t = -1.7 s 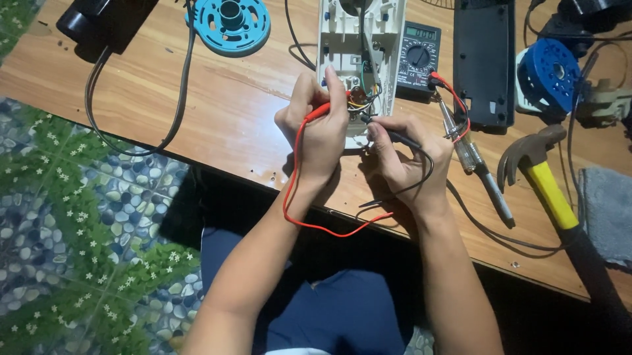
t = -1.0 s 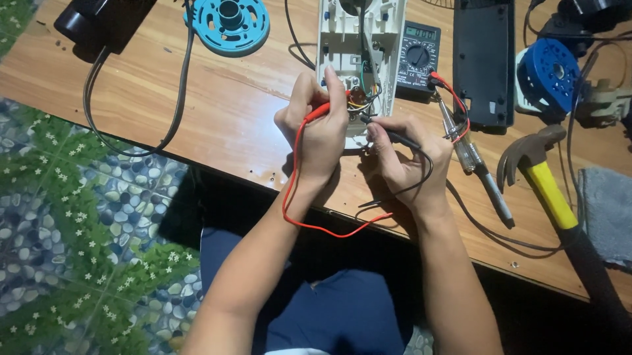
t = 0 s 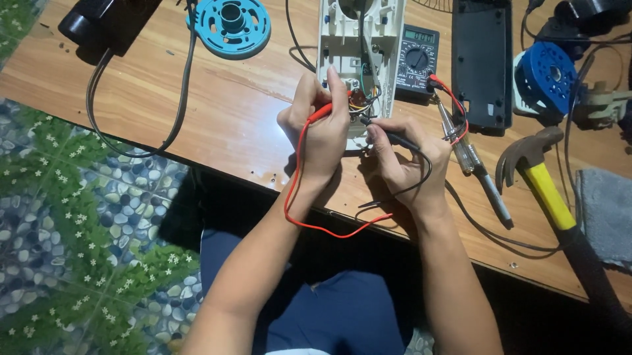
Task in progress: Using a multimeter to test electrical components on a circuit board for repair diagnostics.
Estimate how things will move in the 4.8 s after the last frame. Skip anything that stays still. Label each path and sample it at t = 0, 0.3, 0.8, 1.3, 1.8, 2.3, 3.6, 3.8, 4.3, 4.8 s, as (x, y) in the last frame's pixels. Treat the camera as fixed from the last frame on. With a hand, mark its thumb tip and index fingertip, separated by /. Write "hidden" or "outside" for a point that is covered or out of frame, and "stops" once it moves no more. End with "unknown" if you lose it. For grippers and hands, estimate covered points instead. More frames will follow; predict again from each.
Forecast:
red multimeter probe: (324, 111) (323, 111) (323, 110) (321, 111) (321, 113) (322, 111) (316, 107) stops

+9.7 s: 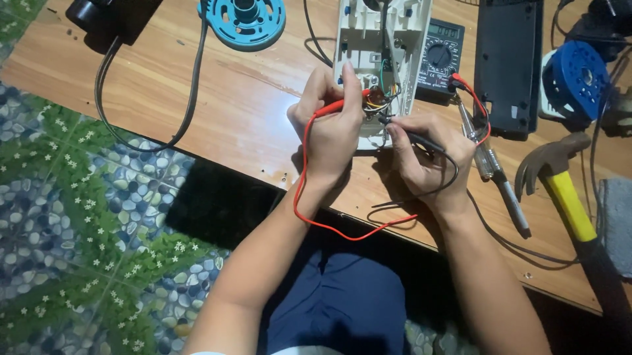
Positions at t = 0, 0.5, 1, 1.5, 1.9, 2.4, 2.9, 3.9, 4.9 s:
red multimeter probe: (334, 106) (336, 108) (334, 106) (332, 106) (334, 109) (323, 97) (321, 101) (333, 106) (335, 108)
left hand: (351, 67)/(340, 106) (350, 68)/(339, 110) (351, 67)/(345, 104) (349, 67)/(341, 107) (349, 68)/(347, 104) (344, 55)/(345, 96) (341, 54)/(342, 99) (347, 64)/(349, 103) (349, 65)/(351, 106)

